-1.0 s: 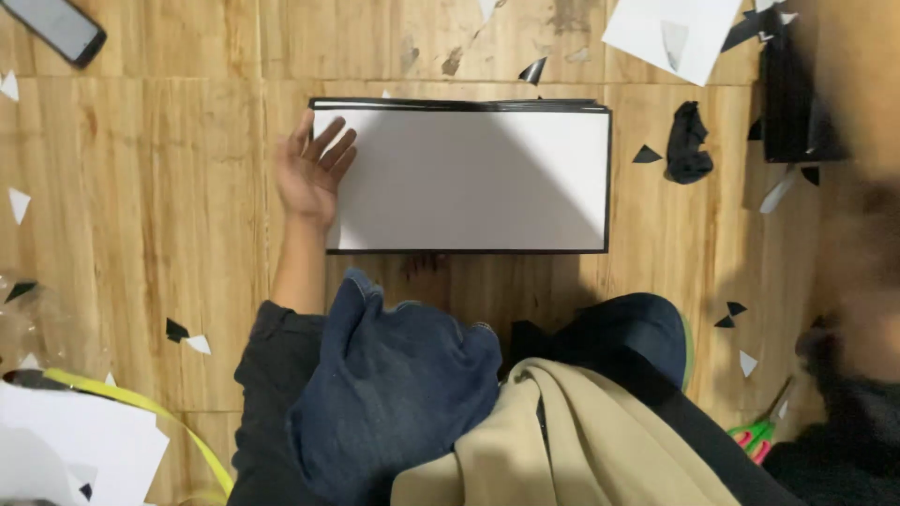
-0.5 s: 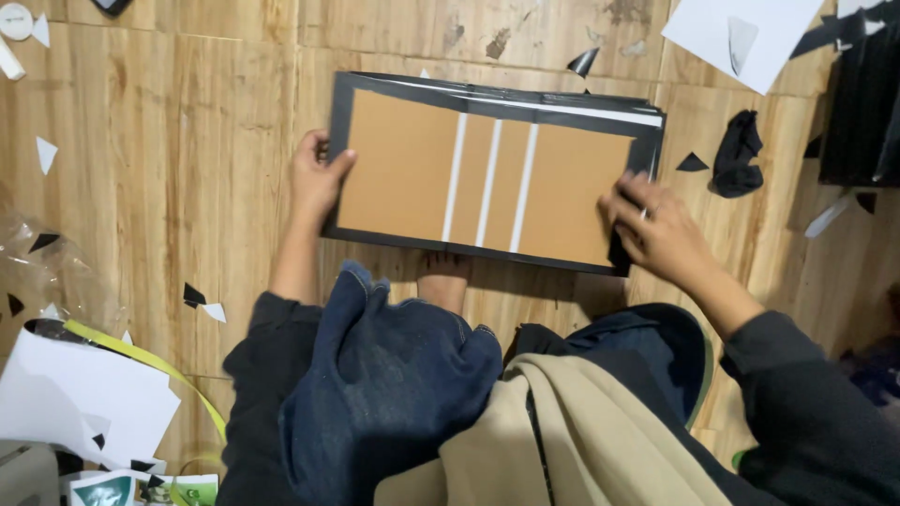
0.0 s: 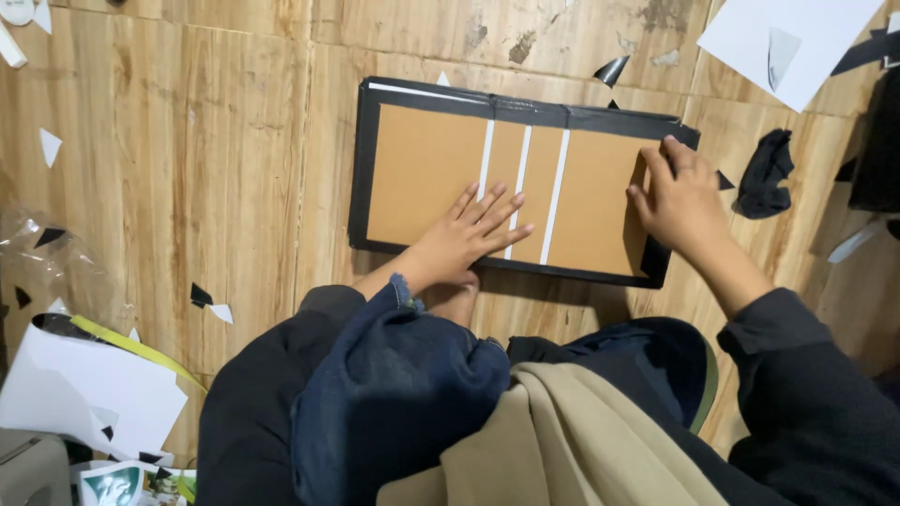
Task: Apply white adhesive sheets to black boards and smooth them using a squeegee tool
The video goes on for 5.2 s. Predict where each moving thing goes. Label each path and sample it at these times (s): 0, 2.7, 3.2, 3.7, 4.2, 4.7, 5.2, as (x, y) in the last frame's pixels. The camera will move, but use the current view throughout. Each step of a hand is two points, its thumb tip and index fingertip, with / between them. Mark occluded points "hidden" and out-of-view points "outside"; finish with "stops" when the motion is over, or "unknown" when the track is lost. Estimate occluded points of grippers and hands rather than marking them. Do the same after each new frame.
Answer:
white adhesive sheet: hidden hidden hidden (570, 181) (536, 186) (531, 182) (515, 191)
left hand: (469, 269)/(515, 221) (403, 62)/(382, 56) unknown

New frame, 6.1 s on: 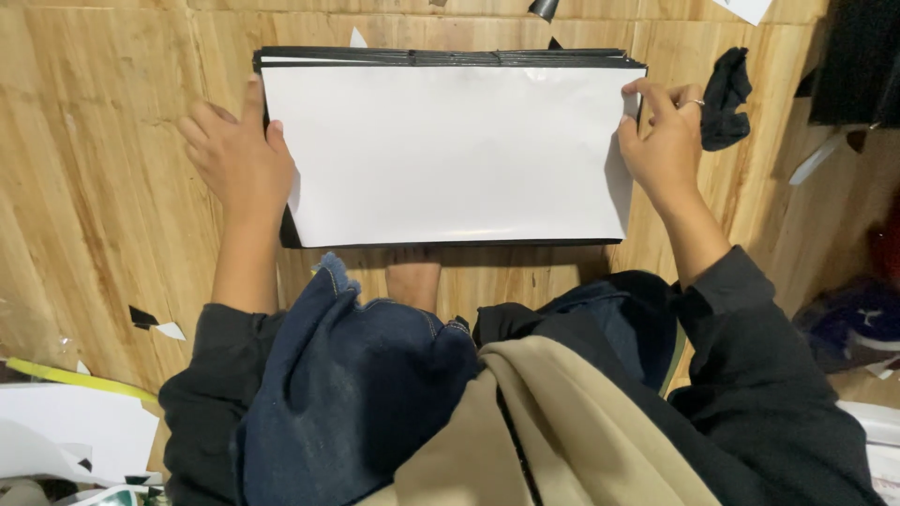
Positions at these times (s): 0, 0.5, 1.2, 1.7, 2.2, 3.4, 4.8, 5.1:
black wiping cloth: (726, 100) (719, 104) (432, 149) (406, 151) (414, 242) (453, 204) (493, 222) (496, 193)
left hand: (275, 125)/(252, 92) (452, 174)/(452, 120) (386, 192)/(363, 137) (385, 203)/(374, 143) (382, 196)/(372, 137) (416, 206)/(412, 148) (450, 215)/(446, 154) (451, 217)/(446, 155)
right hand: (635, 118)/(627, 93) (692, 128)/(722, 109) (440, 166)/(418, 148) (414, 155)/(400, 146) (441, 255)/(413, 241) (465, 213)/(450, 195) (504, 239)/(489, 218) (503, 224)/(488, 193)

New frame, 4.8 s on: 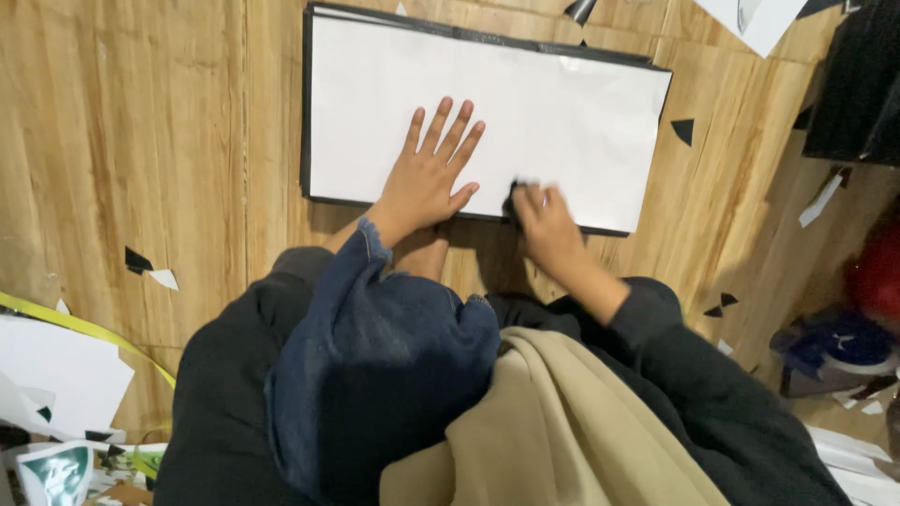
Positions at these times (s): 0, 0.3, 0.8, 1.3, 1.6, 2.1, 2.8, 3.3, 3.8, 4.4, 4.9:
black wiping cloth: (516, 201) (524, 169) (564, 84) (697, 70) (535, 69) (485, 135) (622, 77) (362, 41) (297, 33) (386, 17) (541, 119)
left hand: (479, 186)/(485, 125) (480, 188)/(485, 127) (481, 188)/(482, 125) (481, 187)/(482, 125) (476, 189)/(474, 127) (474, 190)/(472, 124) (310, 127)/(286, 98) (306, 136)/(298, 110) (271, 136)/(262, 105) (289, 128)/(291, 110) (296, 133)/(305, 133)
right hand: (524, 219)/(514, 196) (528, 201)/(521, 167) (552, 130)/(567, 84) (667, 103)/(697, 56) (535, 115)/(542, 71) (509, 181)/(518, 139) (611, 130)/(614, 86) (379, 104)/(355, 65) (322, 90)/(288, 59) (389, 78)/(366, 32) (520, 174)/(513, 131)

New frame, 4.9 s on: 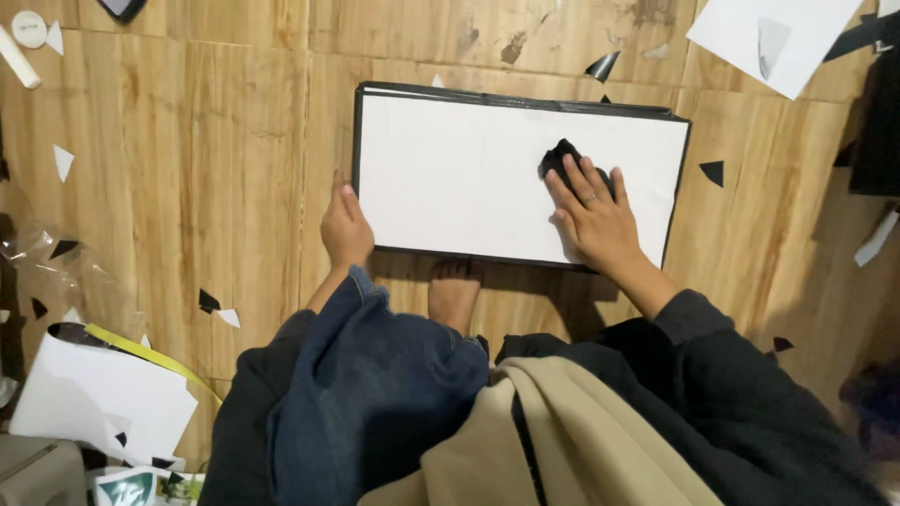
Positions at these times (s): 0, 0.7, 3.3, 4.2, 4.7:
black wiping cloth: (567, 164) (388, 105) (655, 249) stops
black-edged brown board: hidden hidden hidden (499, 193) (506, 176)
left hand: (346, 185)/(354, 184) (347, 192)/(356, 212) (420, 125)/(450, 111) (473, 265)/(540, 236) (524, 270)/(554, 213)
right hand: (546, 215)/(539, 176) (389, 143)/(369, 123) outside (663, 180)/(692, 145) (668, 199)/(688, 169)

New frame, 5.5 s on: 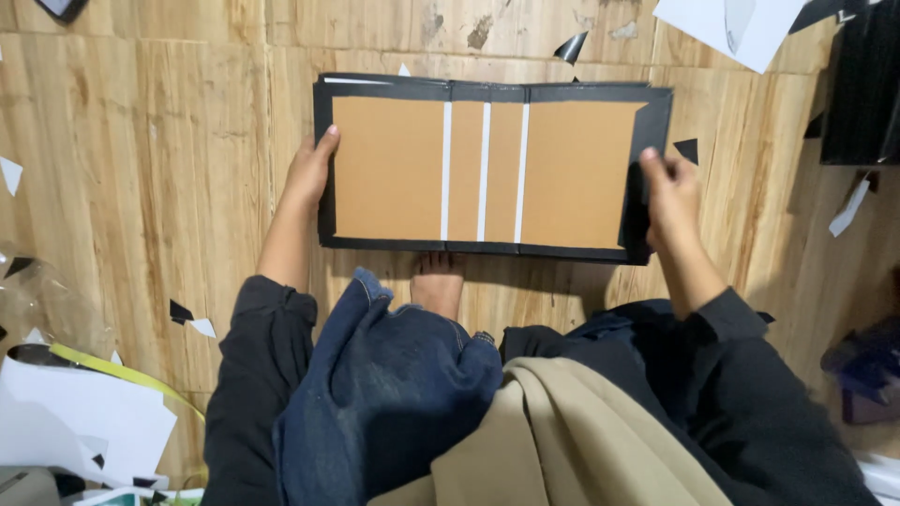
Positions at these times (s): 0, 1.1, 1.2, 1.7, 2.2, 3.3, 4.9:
stack of black-edged boards: hidden (455, 124) (489, 124) (488, 101) (491, 162) stops
left hand: (350, 125)/(329, 128) (205, 223)/(183, 156) (237, 222)/(196, 153) (270, 115)/(271, 100) (231, 159)/(243, 133) (325, 88)/(337, 133) outside
right hand: (649, 151)/(659, 157) (685, 230)/(694, 192) (683, 196)/(706, 152) (662, 113)/(706, 80) (688, 173)/(733, 144) (652, 121)/(639, 153) (512, 72)/(599, 4)

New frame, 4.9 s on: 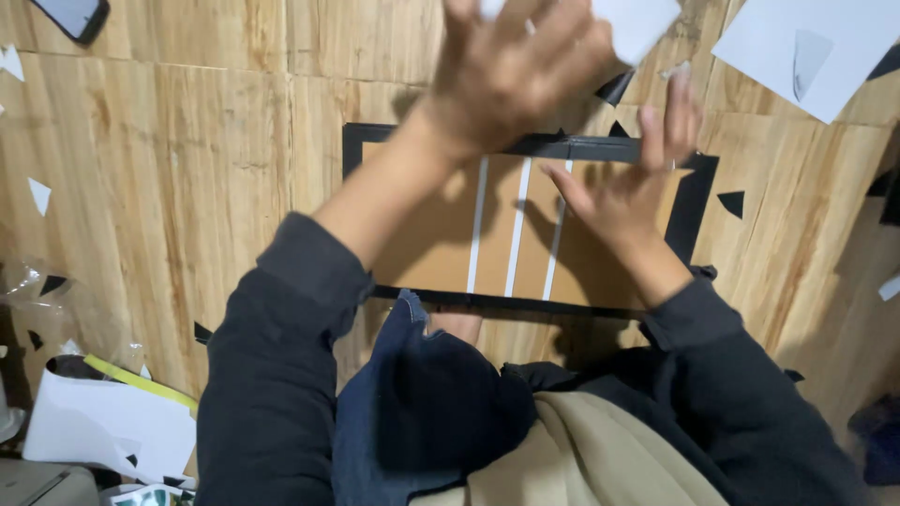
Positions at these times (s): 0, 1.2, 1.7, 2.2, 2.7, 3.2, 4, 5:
white adhesive sheet: (626, 25) (541, 247) (634, 234) (575, 227) (521, 228) (523, 220) (516, 226) (514, 225)
left hand: (606, 23)/(593, 24) (270, 181)/(175, 181) (385, 175)/(361, 153) (320, 173)/(278, 166) (344, 175)/(348, 150) (346, 168)/(354, 140) (348, 170)/(354, 146) (349, 173)/(364, 155)

